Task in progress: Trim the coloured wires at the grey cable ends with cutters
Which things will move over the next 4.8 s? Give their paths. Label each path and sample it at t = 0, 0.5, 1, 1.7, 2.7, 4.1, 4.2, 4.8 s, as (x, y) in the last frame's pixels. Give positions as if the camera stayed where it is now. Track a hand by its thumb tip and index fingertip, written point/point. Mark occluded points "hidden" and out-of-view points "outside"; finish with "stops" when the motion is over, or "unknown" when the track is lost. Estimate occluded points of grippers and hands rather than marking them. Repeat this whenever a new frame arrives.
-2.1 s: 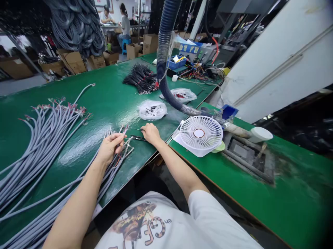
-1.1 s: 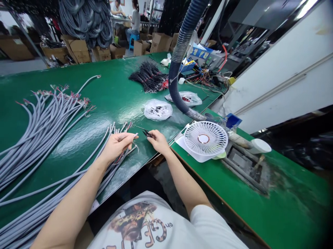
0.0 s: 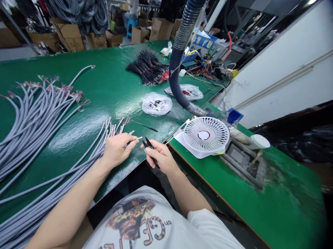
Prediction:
black wire cutters: (149, 147) (148, 148) (144, 145) (148, 139) (153, 131) (140, 137) (140, 137) (144, 129)
grey cable with coloured wire ends: (70, 172) (71, 171) (65, 173) (70, 171) (60, 175) (62, 172) stops
left hand: (137, 141)/(137, 141) (136, 140)/(135, 140) (133, 138)/(134, 138) (135, 141)/(135, 142) (126, 132)/(128, 134) (132, 140)/(129, 147) (134, 142)/(128, 150) (128, 133)/(128, 134)
right hand: (145, 149)/(140, 147) (144, 146)/(140, 146) (140, 142)/(137, 142) (142, 142)/(137, 138) (137, 135)/(135, 136) (138, 138)/(133, 141) (136, 139)/(137, 142) (131, 130)/(132, 134)

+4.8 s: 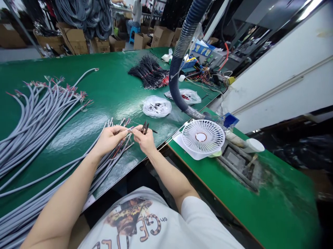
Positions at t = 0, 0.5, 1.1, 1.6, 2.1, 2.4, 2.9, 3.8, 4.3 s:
black wire cutters: (145, 129) (145, 126) (148, 129) (143, 130) (139, 123) (143, 130) (149, 123) (129, 140) (155, 134)
grey cable with coloured wire ends: (68, 165) (67, 166) (66, 166) (66, 156) (63, 161) (65, 162) (64, 157) (64, 159) (63, 159)
left hand: (130, 132)/(130, 133) (129, 134)/(130, 129) (125, 133)/(124, 122) (130, 138)/(127, 139) (126, 140)/(123, 142) (123, 129)/(120, 132) (124, 130)/(121, 124) (121, 127)/(116, 123) (120, 126)/(112, 125)
right hand: (132, 129)/(133, 133) (133, 127)/(136, 131) (139, 129)/(140, 133) (135, 131)/(136, 135) (133, 124)/(134, 128) (133, 129)/(134, 135) (139, 123)/(140, 128) (122, 139)/(119, 139) (145, 132)/(141, 131)

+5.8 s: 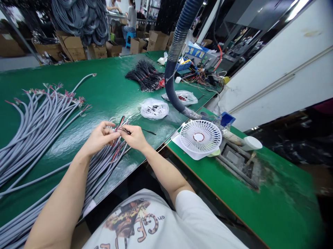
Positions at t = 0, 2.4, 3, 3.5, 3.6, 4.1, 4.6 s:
black wire cutters: (125, 131) (136, 157) (140, 161) (139, 168) (142, 161) (149, 154) (141, 173)
grey cable with coloured wire ends: (60, 169) (82, 173) (49, 183) (58, 181) (61, 181) (66, 177) (70, 175)
left hand: (121, 134)/(116, 126) (125, 170)/(124, 170) (128, 172)/(122, 172) (135, 171)/(133, 171) (134, 173)/(132, 174) (131, 176)/(130, 178) (130, 176)/(129, 179)
right hand: (117, 130)/(120, 137) (131, 165)/(131, 165) (134, 165)/(135, 168) (138, 168)/(135, 169) (137, 165)/(134, 164) (145, 157)/(137, 154) (140, 176)/(134, 173)

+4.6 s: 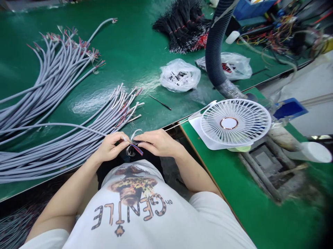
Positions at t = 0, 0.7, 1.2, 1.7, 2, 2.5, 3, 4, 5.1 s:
black wire cutters: (142, 142) (139, 144) (143, 131) (177, 65) (201, 55) (143, 111) (142, 106) (143, 107) (137, 108)
grey cable with coloured wire ends: (70, 124) (71, 124) (71, 125) (77, 127) (75, 127) (59, 128) (42, 129) (38, 131) (41, 129)
left hand: (128, 142)/(128, 145) (129, 142)/(129, 145) (129, 138)/(128, 142) (131, 147)/(133, 143) (132, 138)/(134, 137) (123, 115)/(123, 101) (120, 114)/(120, 109) (109, 106)/(111, 110) (128, 120)/(122, 114)
right hand: (139, 145)/(134, 141) (137, 145)/(133, 144) (132, 139)/(129, 128) (178, 73)/(176, 74) (194, 62)/(192, 56) (131, 113)/(134, 108) (129, 107)/(131, 110) (126, 107)/(132, 110) (123, 110)/(127, 112)

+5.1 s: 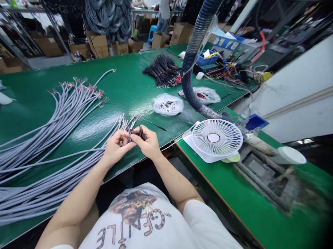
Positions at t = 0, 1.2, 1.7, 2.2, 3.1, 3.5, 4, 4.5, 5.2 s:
black wire cutters: (142, 133) (142, 129) (142, 128) (142, 129) (141, 129) (132, 130) (137, 133) (135, 137) (133, 139)
grey cable with coloured wire ends: (68, 156) (66, 153) (67, 152) (67, 153) (67, 152) (65, 153) stops
left hand: (134, 143)/(128, 138) (128, 135)/(126, 136) (128, 135)/(127, 137) (129, 135)/(127, 137) (127, 137)/(128, 136) (124, 138)/(129, 134) (123, 135)/(128, 135) (127, 140)/(129, 137) (126, 142)/(131, 137)
right hand: (131, 135)/(133, 136) (132, 131)/(133, 134) (131, 132)/(132, 133) (131, 133)/(132, 132) (130, 132)/(132, 132) (124, 134)/(127, 135) (136, 136)/(133, 131) (131, 139)/(132, 137) (131, 142)/(131, 140)

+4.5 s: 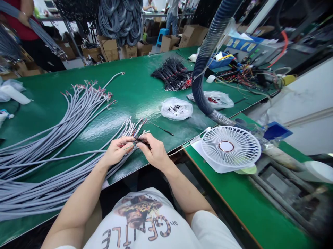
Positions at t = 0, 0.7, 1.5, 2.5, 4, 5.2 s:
black wire cutters: (142, 142) (140, 144) (142, 144) (139, 144) (151, 135) (151, 142)
left hand: (133, 144)/(136, 141) (133, 147)/(137, 142) (135, 148)/(135, 149) (132, 145)/(132, 152) (131, 129)/(131, 129) (134, 151)/(136, 150)
right hand: (138, 143)/(138, 141) (137, 147)/(137, 144) (138, 147)/(134, 143) (135, 148)/(131, 141) (136, 138)/(137, 134) (139, 143)/(144, 150)

